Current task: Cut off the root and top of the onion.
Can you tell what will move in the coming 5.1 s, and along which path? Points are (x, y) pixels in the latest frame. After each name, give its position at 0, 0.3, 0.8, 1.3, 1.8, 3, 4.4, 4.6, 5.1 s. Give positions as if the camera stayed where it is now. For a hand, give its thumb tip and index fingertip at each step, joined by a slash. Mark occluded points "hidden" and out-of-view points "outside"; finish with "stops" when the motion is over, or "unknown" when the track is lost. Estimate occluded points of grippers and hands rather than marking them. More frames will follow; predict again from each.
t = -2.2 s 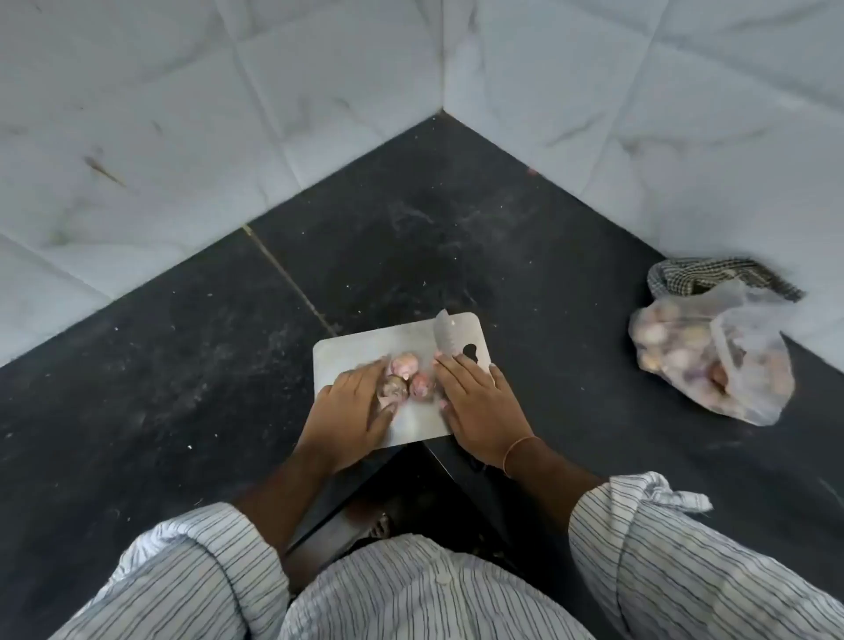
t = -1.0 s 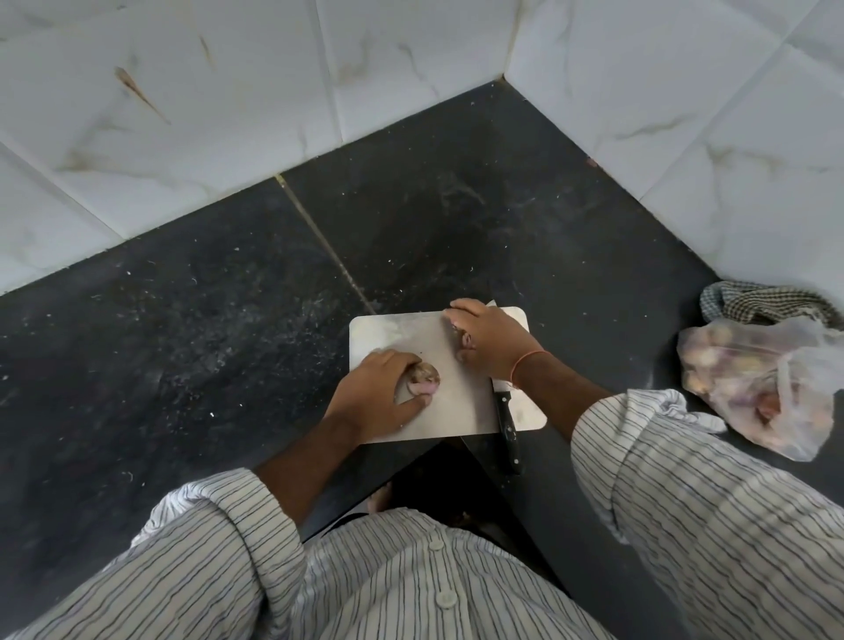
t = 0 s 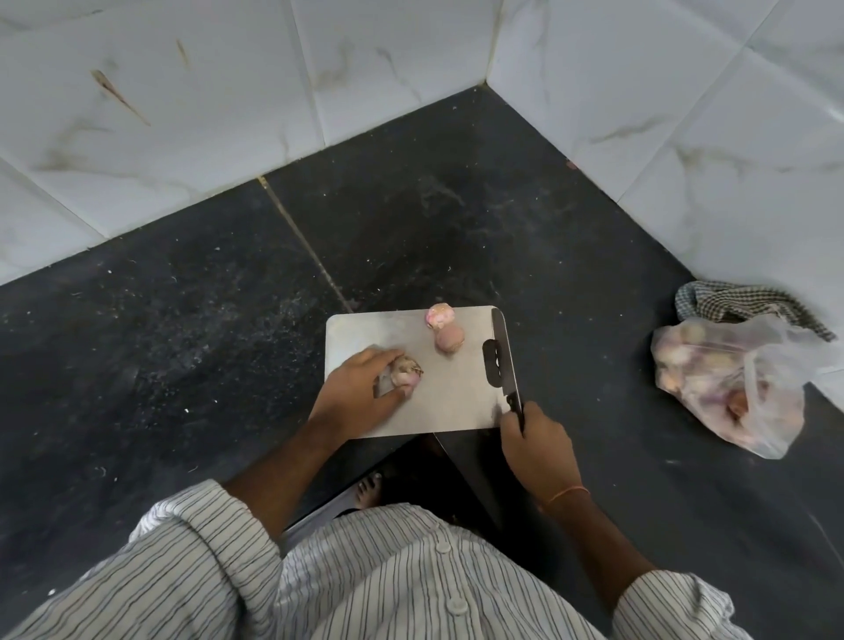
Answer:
kitchen knife with black handle: (510, 383) (494, 393) (471, 410) (473, 406) (469, 402) (443, 403) (438, 414) stops
left hand: (408, 387)/(402, 349) (400, 390)/(399, 350) (401, 381)/(394, 367) (405, 385)/(413, 359) (394, 384)/(395, 349) (422, 384)/(414, 351) (418, 377)/(407, 357) (413, 381)/(405, 357) (399, 391)/(400, 355)
right hand: (510, 413)/(515, 434) (503, 436)/(504, 456) (487, 455)/(492, 477) (486, 457)/(491, 478) (477, 448)/(486, 470) (446, 441)/(453, 445) (441, 460)/(452, 467) stops

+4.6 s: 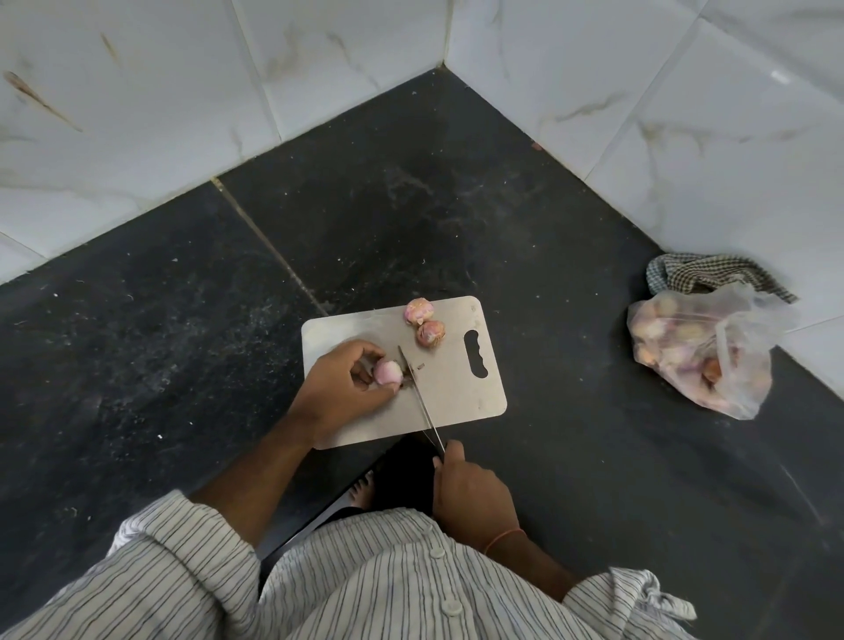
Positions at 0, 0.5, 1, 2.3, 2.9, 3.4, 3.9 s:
small onion with brownish skin and pale purple flesh: (388, 373) (374, 379) (389, 366) (385, 389) (385, 391) (397, 367) (395, 370)
kitchen knife with black handle: (427, 417) (428, 415) (440, 403) (434, 416) (439, 414) (436, 412) (427, 411)
left hand: (397, 382)/(386, 358) (383, 393)/(381, 355) (393, 383)/(391, 347) (374, 411)/(380, 371) (383, 408)/(386, 373) (396, 381)/(393, 348) (396, 383)/(390, 351)
right hand: (434, 457)/(445, 461) (435, 455)/(445, 461) (447, 445)/(454, 442) (446, 460)/(446, 456) (449, 458)/(451, 455) (443, 449)/(449, 459) (434, 446)/(442, 459)

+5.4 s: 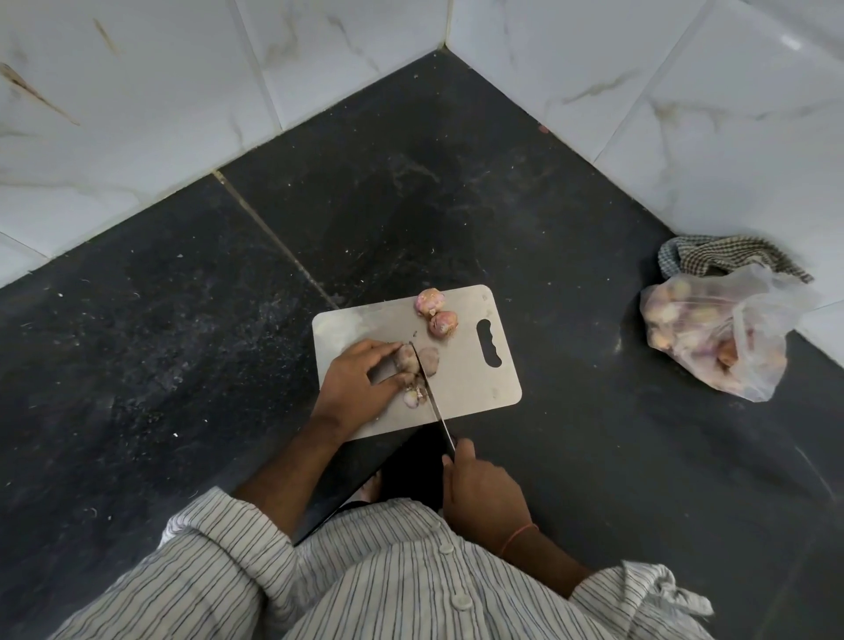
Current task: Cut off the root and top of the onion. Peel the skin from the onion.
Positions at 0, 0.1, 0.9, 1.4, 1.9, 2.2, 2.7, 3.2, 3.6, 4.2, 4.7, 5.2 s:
small onion with brownish skin and pale purple flesh: (407, 360) (408, 359) (374, 340) (379, 346) (393, 359) (417, 365) (456, 371) (503, 355) (507, 360) (492, 365) (433, 353) (380, 363)
kitchen knife with black handle: (439, 414) (442, 418) (440, 413) (457, 391) (460, 386) (466, 395) (466, 395) (466, 395) (466, 395) (466, 395) (460, 388) (456, 393)
scrap of dry brown onion skin: (414, 395) (414, 395) (370, 351) (359, 347) (379, 369) (396, 373) (432, 362) (465, 353) stops
left hand: (409, 377)/(401, 343) (409, 376)/(401, 344) (360, 349)/(370, 330) (356, 340)/(391, 342) (383, 345)/(406, 348) (397, 347)/(426, 353) (421, 349)/(446, 358) (466, 353)/(473, 323) (479, 343)/(484, 322) (488, 371)/(481, 353) (436, 368)/(432, 340) (387, 380)/(376, 361)
right hand: (442, 455)/(453, 462) (448, 460)/(457, 467) (452, 453)/(461, 463) (473, 416)/(468, 413) (481, 406)/(481, 370) (459, 399)/(470, 353) (448, 389)/(454, 352) (491, 370)/(503, 341) (503, 372)/(507, 345) (494, 349)/(476, 371) (469, 373)/(477, 371) (473, 413)/(482, 407)

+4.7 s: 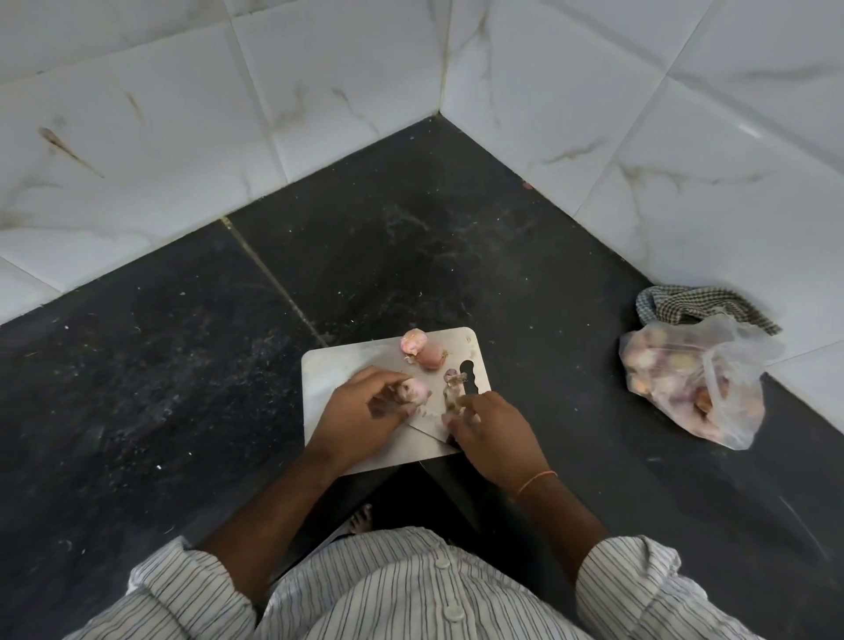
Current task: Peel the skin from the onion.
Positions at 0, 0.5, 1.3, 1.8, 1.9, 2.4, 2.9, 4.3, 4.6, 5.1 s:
small onion with brownish skin and pale purple flesh: (413, 392) (363, 400) (369, 402) (368, 404) (368, 404) (367, 405) (367, 410) (379, 400) (395, 407) (398, 412)
kitchen knife with black handle: (439, 428) (436, 432) (405, 429) (389, 422) (390, 428) (390, 440) (386, 422) (401, 433) (386, 450) (386, 450)
left hand: (415, 406)/(412, 379) (369, 417)/(359, 398) (373, 418)/(364, 396) (372, 418)/(365, 397) (372, 416)/(364, 396) (372, 418)/(365, 397) (371, 426)/(364, 402) (377, 419)/(370, 388) (384, 425)/(382, 390) (396, 422)/(387, 397)
right hand: (448, 412)/(458, 411) (453, 453)/(462, 447) (419, 438)/(427, 462) (401, 431)/(412, 448) (403, 439)/(415, 456) (403, 459)/(413, 471) (406, 423)/(420, 431) (418, 444)/(427, 411) (385, 434)/(388, 392) (388, 420)/(390, 402)

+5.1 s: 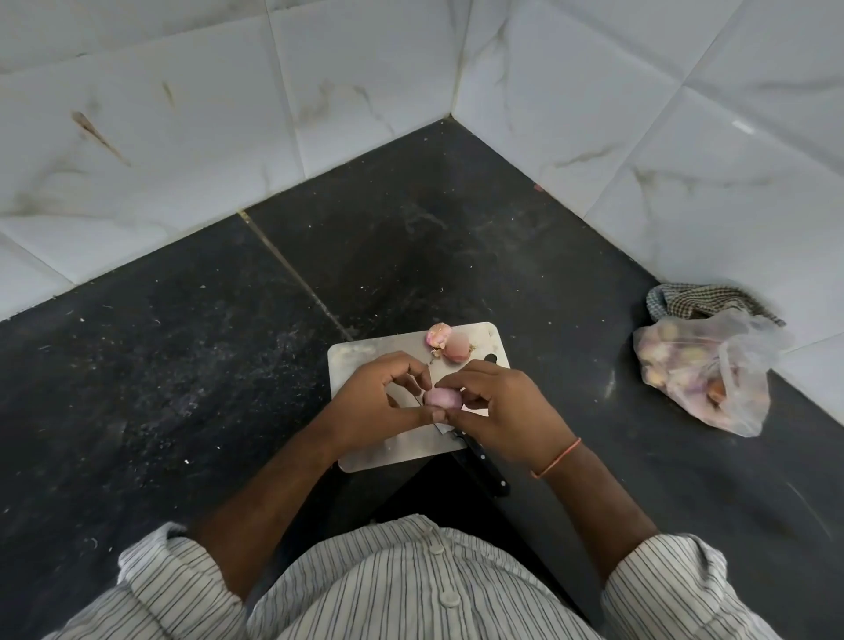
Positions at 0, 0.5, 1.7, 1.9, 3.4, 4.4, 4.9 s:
small onion with brownish skin and pale purple flesh: (443, 399) (443, 399) (471, 380) (469, 383) (453, 383) (447, 388) (448, 395)
left hand: (441, 409)/(430, 385) (444, 398)/(430, 392) (449, 373)/(484, 391) (445, 373)/(485, 391) (447, 375)/(461, 374) (459, 376)/(448, 369) (451, 386)/(456, 383)
right hand: (435, 407)/(434, 389) (442, 410)/(439, 391) (469, 394)/(473, 368) (465, 398)/(472, 370) (469, 388)/(456, 365) (473, 389)/(464, 376) (470, 395)/(463, 387)

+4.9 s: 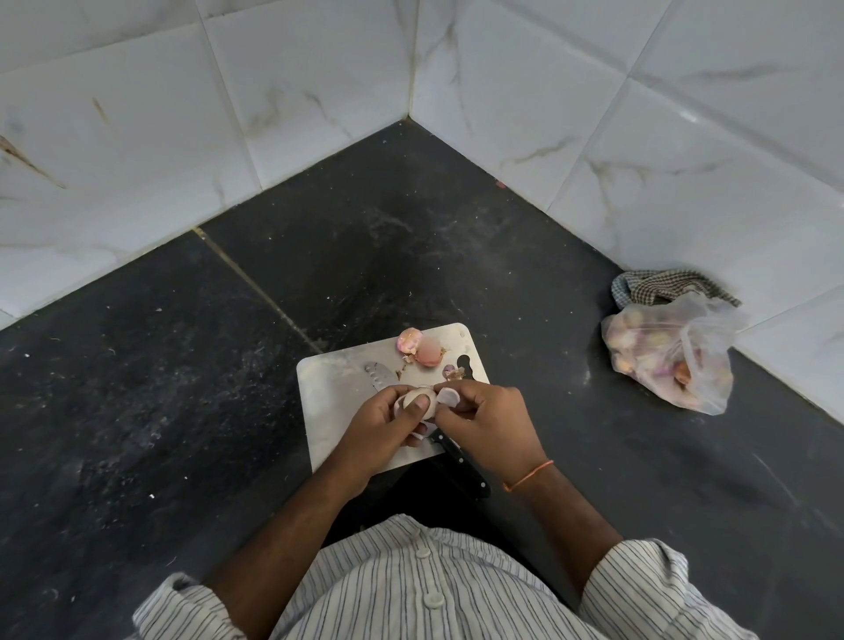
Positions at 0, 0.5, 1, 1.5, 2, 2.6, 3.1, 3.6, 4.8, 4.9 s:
left hand: (421, 393)/(427, 389) (423, 392)/(422, 397) (424, 391)/(426, 401) (422, 390)/(436, 395) (433, 400)/(438, 400) (434, 401)/(443, 394) (422, 392)/(422, 381) (429, 396)/(422, 374) (424, 394)/(431, 398) (424, 394)/(432, 400)
right hand: (441, 401)/(434, 393) (431, 400)/(429, 391) (440, 402)/(432, 391) (443, 408)/(438, 394) (439, 412)/(431, 400) (446, 408)/(439, 398) (437, 402)/(433, 391) (432, 400)/(429, 392) (441, 415)/(431, 406) (439, 417)/(431, 411)

